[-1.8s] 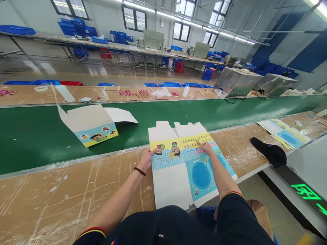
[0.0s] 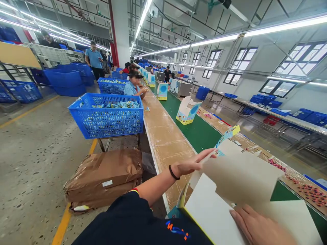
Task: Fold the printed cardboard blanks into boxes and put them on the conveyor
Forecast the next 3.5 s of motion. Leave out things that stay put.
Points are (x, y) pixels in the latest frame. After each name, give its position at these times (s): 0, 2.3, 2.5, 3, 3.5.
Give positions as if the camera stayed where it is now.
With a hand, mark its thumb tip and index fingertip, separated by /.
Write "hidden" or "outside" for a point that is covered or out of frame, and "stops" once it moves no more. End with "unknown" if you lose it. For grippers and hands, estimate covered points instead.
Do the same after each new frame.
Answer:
printed cardboard box blank: (232, 194) (218, 196) (218, 196) (220, 196) (232, 198)
left hand: (204, 165)/(218, 153) (217, 170)/(221, 169) (220, 176)/(221, 174) (225, 177)/(222, 162) (235, 196)/(251, 179)
right hand: (233, 209)/(233, 219) (245, 194)/(240, 192) (230, 191)/(236, 182) (244, 184)/(250, 183) (276, 207)/(235, 188)

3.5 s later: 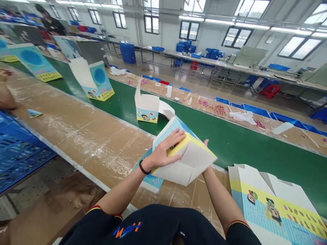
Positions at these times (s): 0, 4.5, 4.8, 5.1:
printed cardboard box blank: (181, 154) (157, 117) stops
printed cardboard box blank: (273, 210) (167, 204) (175, 200) (179, 187)
left hand: (180, 156)/(186, 135) (159, 146)/(166, 131) (148, 146)/(167, 130) (171, 157)/(167, 139)
right hand: (206, 137)/(184, 140) (196, 160)/(186, 150) (181, 167)/(187, 175) (179, 168)/(182, 173)

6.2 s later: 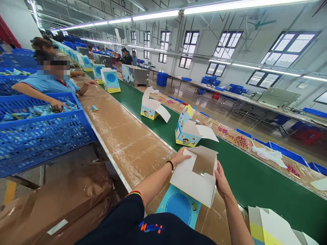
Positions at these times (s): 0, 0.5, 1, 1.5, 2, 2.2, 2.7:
printed cardboard box blank: (194, 178) (189, 176) (191, 174) (189, 174) (190, 175) (191, 177) (218, 160)
left hand: (192, 158)/(189, 150) (186, 152)/(187, 153) (189, 165)/(191, 148) (190, 161)/(188, 145) (188, 158)/(184, 145) (184, 160)/(182, 150) (170, 177)/(169, 170)
right hand: (213, 166)/(215, 159) (207, 165)/(203, 162) (196, 169)/(204, 155) (198, 166)/(210, 155) (208, 164)/(203, 166) (203, 174)/(200, 181) (228, 151)/(227, 150)

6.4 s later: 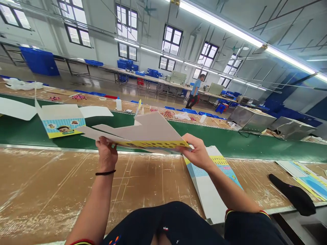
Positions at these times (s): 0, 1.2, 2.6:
printed cardboard box blank: (141, 136) (126, 166) (133, 176)
left hand: (101, 133)/(104, 137) (76, 142)/(97, 134) (127, 163)/(122, 154)
right hand: (176, 146)/(178, 150) (148, 137)/(145, 126) (123, 176)/(129, 179)

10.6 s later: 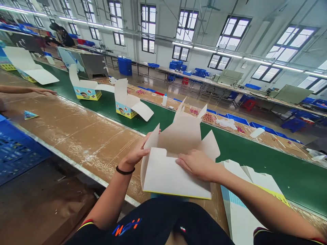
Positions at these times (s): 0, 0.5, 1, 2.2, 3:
printed cardboard box blank: (179, 163) (176, 157) (183, 158) (178, 161) (176, 162)
left hand: (149, 150)/(160, 131) (148, 142)/(162, 134) (177, 145)/(176, 136) (174, 153)/(172, 143) (171, 149)/(167, 140)
right hand: (176, 161)/(183, 168) (168, 161)/(177, 166) (177, 157)/(180, 164) (183, 155)/(186, 143) unknown

